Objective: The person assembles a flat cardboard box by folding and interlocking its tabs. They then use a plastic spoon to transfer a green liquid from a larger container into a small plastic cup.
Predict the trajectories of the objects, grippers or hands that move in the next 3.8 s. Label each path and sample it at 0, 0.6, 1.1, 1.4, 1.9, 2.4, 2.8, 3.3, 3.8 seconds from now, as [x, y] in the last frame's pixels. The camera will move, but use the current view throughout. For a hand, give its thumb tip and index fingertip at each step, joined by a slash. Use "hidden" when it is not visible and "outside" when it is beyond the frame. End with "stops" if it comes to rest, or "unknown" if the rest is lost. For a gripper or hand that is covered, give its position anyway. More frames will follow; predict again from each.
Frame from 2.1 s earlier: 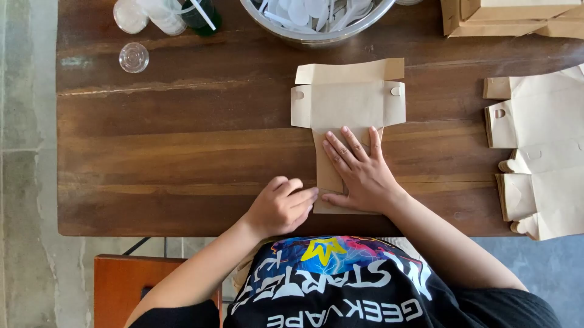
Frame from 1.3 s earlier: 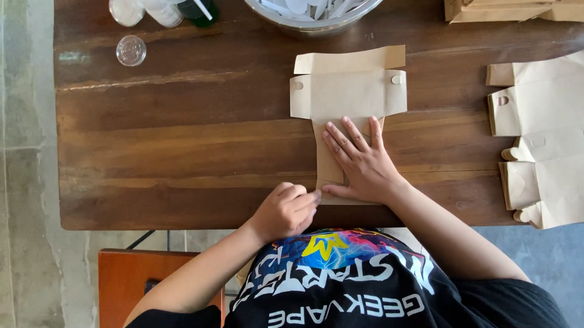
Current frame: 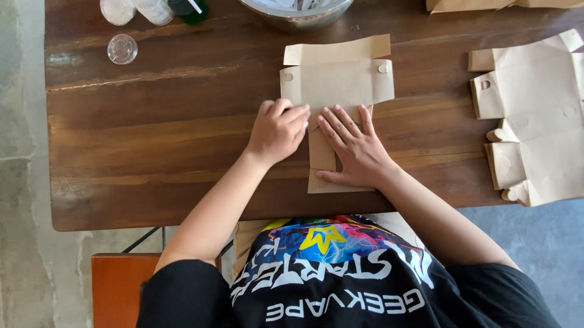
brown cardboard takeaway box: [339, 109] [369, 112] [382, 98] [380, 95] [388, 95] [389, 94] [388, 95] [391, 94] [395, 100]
left hand: [305, 122]/[308, 117] [304, 175]/[311, 151] [280, 92]/[271, 70] [314, 161]/[305, 136] [319, 121]/[316, 120] [326, 119]/[320, 125] [330, 116]/[323, 122] [320, 113]/[321, 114] [322, 108]/[321, 111]
right hand: [317, 176]/[318, 118] [388, 156]/[378, 115] [365, 147]/[370, 107] [343, 141]/[338, 114] [339, 106]/[338, 105] [342, 107]/[338, 105] [342, 108]/[339, 107] stops

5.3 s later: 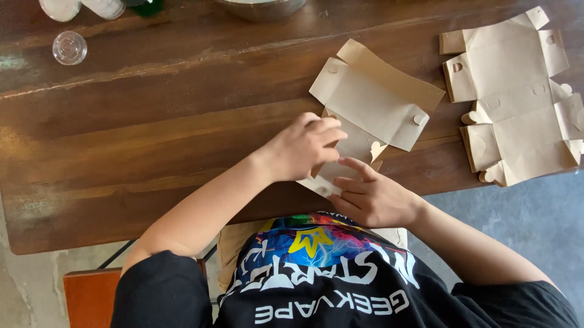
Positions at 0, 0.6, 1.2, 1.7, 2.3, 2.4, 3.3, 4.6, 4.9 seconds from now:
brown cardboard takeaway box: [363, 123] [290, 98] [274, 82] [276, 78] [279, 78] [278, 77] [282, 76] [285, 75] [295, 102]
left hand: [313, 152]/[328, 157] [306, 155]/[311, 152] [329, 78]/[326, 75] [331, 71]/[329, 76] [336, 73]/[333, 75] [339, 73]/[336, 76] [343, 79]/[343, 82] [333, 117]/[330, 117] [325, 158]/[323, 166]
right hand: [333, 198]/[334, 199] [359, 139]/[364, 137] [359, 75]/[352, 65] [349, 74]/[352, 81] [348, 75]/[355, 75] [349, 75]/[355, 77] [351, 85]/[357, 69] [338, 111]/[343, 109] [373, 72]/[369, 78]

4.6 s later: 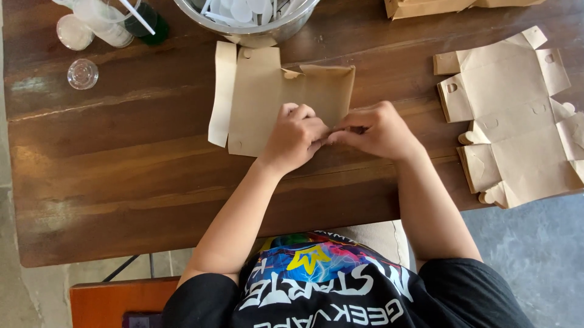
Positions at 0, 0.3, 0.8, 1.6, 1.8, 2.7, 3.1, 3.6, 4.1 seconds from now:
brown cardboard takeaway box: [279, 98] [291, 123] [302, 128] [314, 108] [322, 101] [355, 70] [352, 68] [342, 49] outside
left hand: [329, 137]/[325, 138] [321, 178]/[319, 186] [294, 183]/[287, 187] [276, 129]/[282, 98] [267, 104]/[277, 87] [312, 100]/[305, 103] [311, 104]/[304, 102] [285, 58]/[289, 52] [280, 50]/[283, 48]
right hand: [330, 134]/[335, 131] [364, 95]/[361, 101] [346, 135]/[333, 126] [344, 141]/[344, 134] [350, 135]/[347, 135] [353, 112]/[354, 109] [349, 100]/[348, 105] [363, 54]/[368, 46] [352, 33]/[329, 40]

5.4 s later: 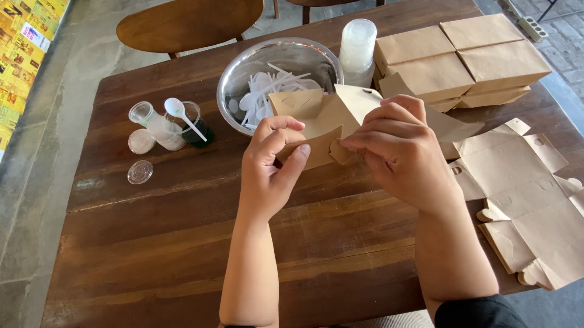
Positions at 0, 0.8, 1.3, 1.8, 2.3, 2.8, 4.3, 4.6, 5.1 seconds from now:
brown cardboard takeaway box: [349, 118] [355, 112] [334, 90] [337, 93] [333, 95] [340, 96] [325, 98] [313, 102] [307, 128]
left hand: [304, 147]/[307, 152] [319, 147]/[323, 149] [292, 133]/[298, 135] [308, 134]/[315, 112] [304, 135]/[315, 118] [323, 138]/[321, 115] [284, 137]/[259, 99] [271, 132]/[263, 128] [285, 134]/[291, 131]
right hand: [369, 137]/[345, 145] [370, 134]/[349, 146] [354, 132]/[360, 98] [347, 131]/[351, 101] [342, 128]/[349, 101] [334, 127]/[354, 96] [385, 110]/[357, 102] [365, 107]/[339, 114] [342, 141]/[325, 143]

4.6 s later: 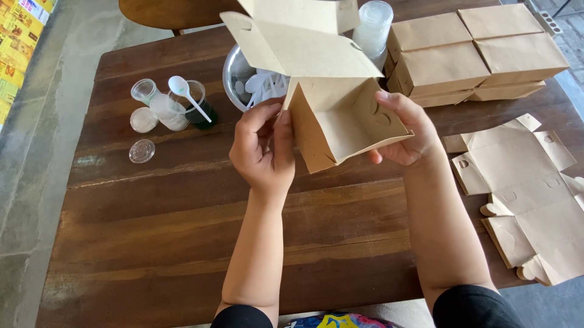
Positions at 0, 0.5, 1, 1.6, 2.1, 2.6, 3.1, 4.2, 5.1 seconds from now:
brown cardboard takeaway box: [327, 84] [320, 109] [342, 115] [342, 115] [345, 122] [344, 124] [348, 123] [303, 222] [305, 190]
left hand: [283, 112]/[275, 107] [296, 114]/[304, 112] [315, 123]/[329, 119] [315, 131]/[319, 95] [321, 119]/[329, 84] [320, 119]/[330, 83] [334, 120]/[331, 78] [289, 189]/[280, 191] [299, 250]/[316, 227]
right hand: [379, 93]/[350, 98] [356, 125]/[338, 126] [343, 122]/[339, 124] [352, 114]/[345, 108] [353, 109]/[346, 102] [355, 111]/[347, 104] [352, 117]/[344, 104] [336, 187]/[332, 169] [345, 211]/[336, 180]

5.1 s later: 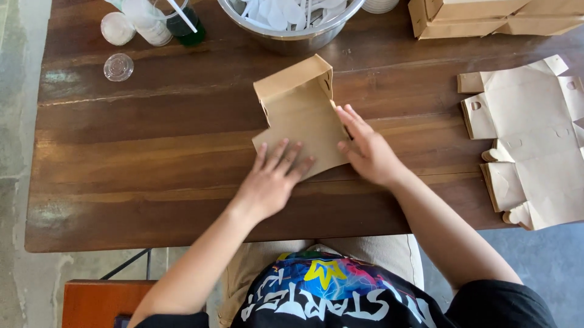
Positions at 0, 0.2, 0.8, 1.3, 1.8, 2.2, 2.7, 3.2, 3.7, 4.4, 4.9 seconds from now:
brown cardboard takeaway box: [301, 120] [295, 115] stops
left hand: [291, 182]/[310, 160] [272, 173]/[295, 153] [337, 149]/[330, 112] [327, 150]/[325, 113] [327, 156]/[323, 114] stops
right hand: [342, 144]/[336, 110] [322, 164]/[320, 122] [315, 204]/[322, 159] [340, 130]/[331, 115] [339, 127]/[332, 119] [336, 174]/[340, 176] [334, 120]/[330, 112] [341, 171]/[345, 173] [338, 148]/[338, 150] [334, 132]/[341, 140] [340, 130]/[338, 124]

